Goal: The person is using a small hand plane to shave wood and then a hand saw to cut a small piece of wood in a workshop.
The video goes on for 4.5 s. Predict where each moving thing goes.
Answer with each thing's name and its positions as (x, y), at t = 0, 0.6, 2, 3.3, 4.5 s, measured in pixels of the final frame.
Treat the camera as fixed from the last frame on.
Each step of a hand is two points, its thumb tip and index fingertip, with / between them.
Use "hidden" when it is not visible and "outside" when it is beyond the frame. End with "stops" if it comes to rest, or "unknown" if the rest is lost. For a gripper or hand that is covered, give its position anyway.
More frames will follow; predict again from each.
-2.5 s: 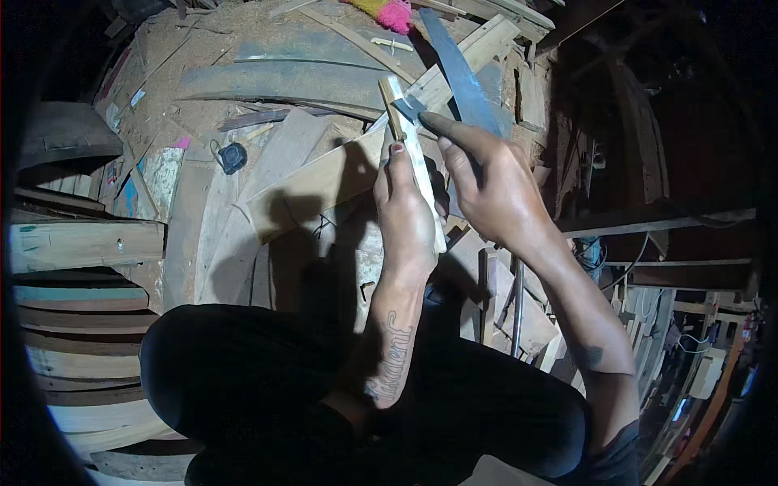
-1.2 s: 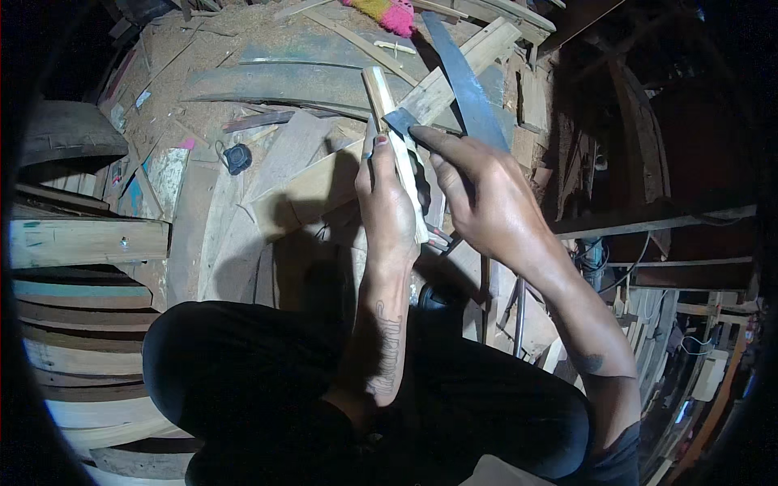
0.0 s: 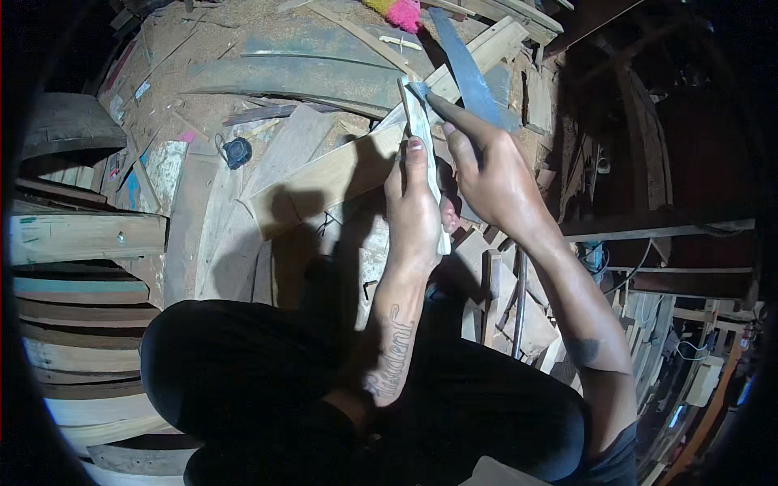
narrow pale wooden piece: (427, 158) (479, 165) (407, 160) (404, 163) (465, 161)
small blue-gray sandpaper piece: (418, 91) (470, 80) (410, 125) (391, 99) (476, 87)
left hand: (411, 143)/(437, 148) (429, 145)/(455, 162) (381, 133)/(421, 160) (397, 139)/(426, 148) (439, 141)/(472, 171)
right hand: (452, 133)/(437, 104) (460, 90)/(449, 77) (464, 166)/(442, 131) (436, 138)/(419, 103) (477, 102)/(466, 79)

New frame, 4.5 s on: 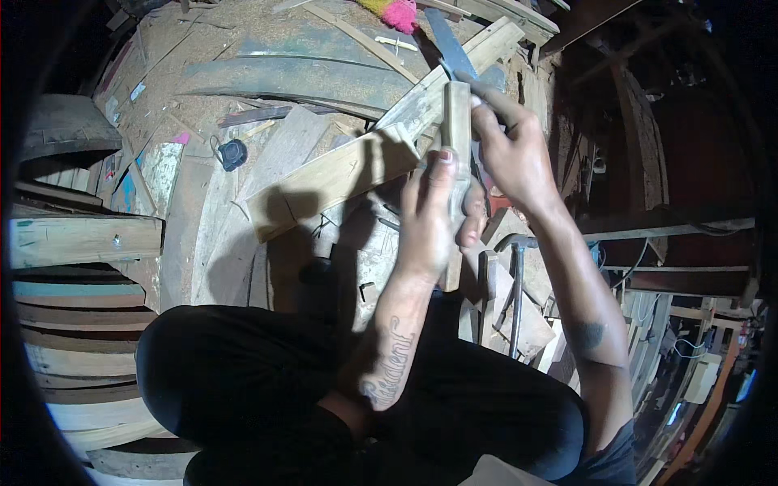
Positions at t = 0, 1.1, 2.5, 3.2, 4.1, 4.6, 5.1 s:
narrow pale wooden piece: (459, 164) (405, 169) (394, 172) (405, 169) (415, 173) (396, 172) (399, 174)
small blue-gray sandpaper piece: (470, 90) (406, 128) (384, 130) (403, 137) (418, 126) (389, 139) (386, 128)
left hand: (433, 145)/(466, 174) (383, 139)/(416, 165) (378, 143)/(408, 144) (378, 136)/(413, 150) (381, 142)/(426, 155) (366, 143)/(401, 148) (374, 146)/(396, 137)
right hand: (471, 106)/(460, 82) (460, 163)/(437, 129) (431, 160)/(417, 129) (449, 171)/(427, 138) (464, 159)/(447, 133) (430, 175)/(412, 145) (424, 164)/(408, 134)

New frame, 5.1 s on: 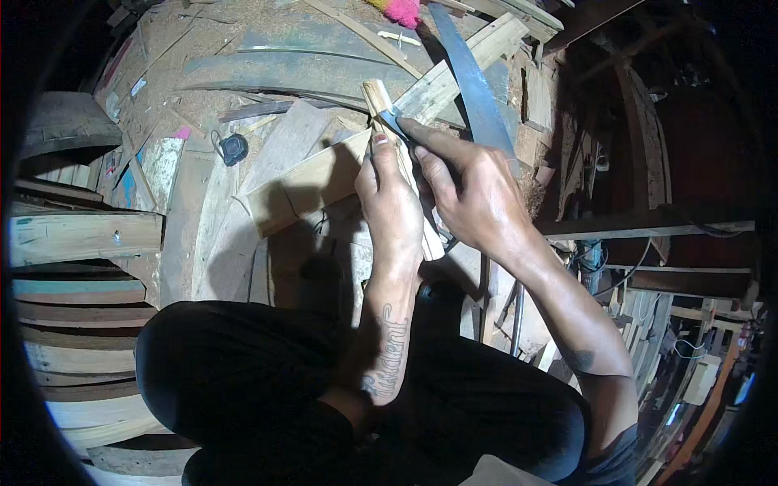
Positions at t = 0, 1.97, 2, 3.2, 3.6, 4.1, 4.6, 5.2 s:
narrow pale wooden piece: (405, 166) (402, 178) (408, 178) (418, 231) (426, 234) (423, 235) (428, 229) (418, 217)
small blue-gray sandpaper piece: (391, 119) (404, 118) (413, 117) (425, 223) (432, 220) (430, 209) (433, 204) (424, 193)
left hand: (379, 137)/(402, 129) (385, 146)/(410, 146) (395, 146)/(421, 147) (416, 221)/(420, 227) (415, 220)/(416, 228) (423, 224)/(423, 230) (424, 219)/(429, 223) (417, 207)/(427, 220)
right hand: (431, 156)/(415, 125) (440, 146)/(434, 132) (454, 147)/(447, 130) (436, 248)/(434, 229) (435, 238)/(432, 223) (437, 232)/(436, 214) (436, 229)/(437, 211) (435, 220)/(429, 202)

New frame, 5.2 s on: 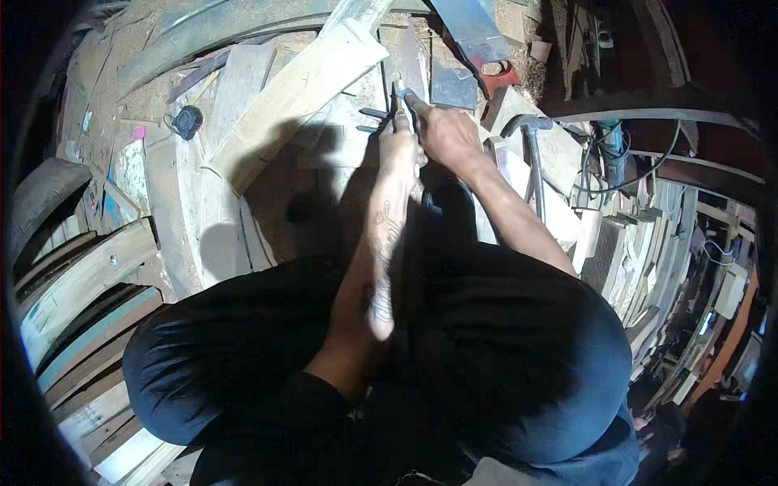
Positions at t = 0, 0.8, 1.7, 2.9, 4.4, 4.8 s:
narrow pale wooden piece: (405, 122) (415, 124) (408, 127) (422, 130) stops
small blue-gray sandpaper piece: (405, 94) (415, 106) (408, 106) (415, 95) (410, 94) (420, 110)
left hand: (401, 111)/(416, 122) (405, 116)/(423, 135) (397, 117)/(421, 140) (410, 121)/(432, 145) (411, 117)/(429, 138) (412, 117)/(431, 138)

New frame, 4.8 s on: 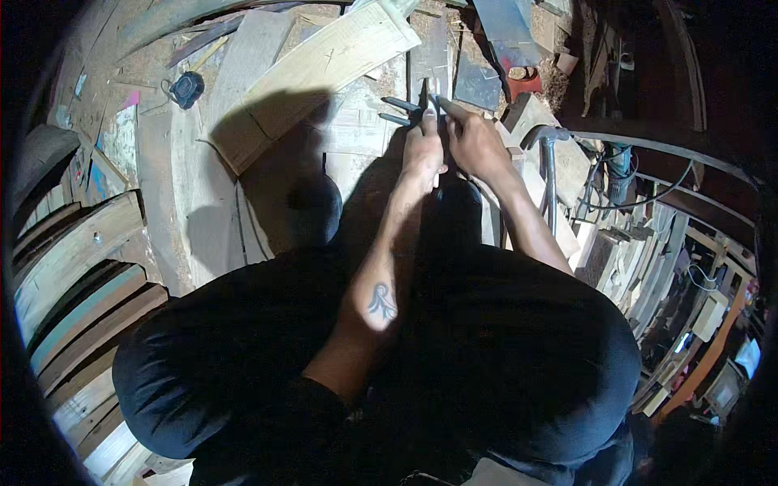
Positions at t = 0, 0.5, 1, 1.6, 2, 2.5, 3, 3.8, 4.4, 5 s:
narrow pale wooden piece: (433, 122) (436, 122) (449, 125) (436, 122) (432, 120) (437, 124) (437, 126) (436, 122) stops
small blue-gray sandpaper piece: (439, 101) (434, 80) (449, 95) (441, 100) (432, 82) (441, 108) (440, 107) (434, 85) (440, 110) (437, 102)
right hand: (455, 118)/(446, 99) (445, 100)/(439, 81) (452, 119)/(445, 97) (448, 117)/(449, 107) (447, 101)/(448, 94) (450, 125)/(445, 110) (453, 123)/(450, 111) (451, 105)/(447, 85) (447, 125)/(446, 113) (441, 117)/(442, 105)

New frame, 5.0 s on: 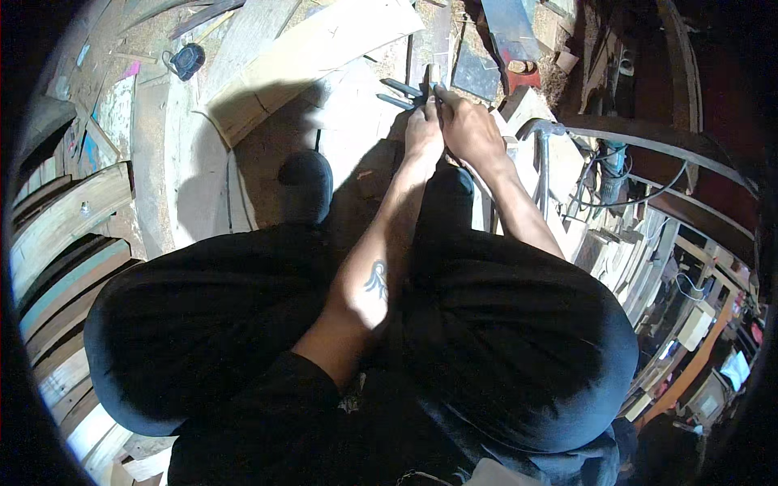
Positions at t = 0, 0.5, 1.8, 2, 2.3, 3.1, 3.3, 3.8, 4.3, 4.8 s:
narrow pale wooden piece: (433, 107) (430, 104) (439, 107) (433, 108) (435, 105) (428, 97) (432, 100) (426, 100) (433, 95) (451, 92)
small blue-gray sandpaper piece: (438, 89) (433, 72) (444, 94) (437, 94) (440, 85) (432, 75) (432, 79) (429, 79) (438, 70) (463, 61)
left hand: (432, 97)/(438, 113) (433, 92)/(430, 108) (440, 99)/(437, 112) (436, 98)/(429, 110) (437, 96)/(429, 108) (427, 87)/(422, 101) (428, 91)/(429, 105) (428, 91)/(423, 104) (427, 82)/(443, 102) (440, 89)/(452, 108)
right hand: (441, 104)/(443, 93) (441, 93)/(453, 88) (452, 111)/(450, 96) (449, 109)/(445, 93) (450, 104)/(445, 87) (444, 91)/(447, 85) (441, 93)/(442, 85) (438, 89)/(451, 88) (445, 88)/(447, 78) (480, 83)/(472, 62)

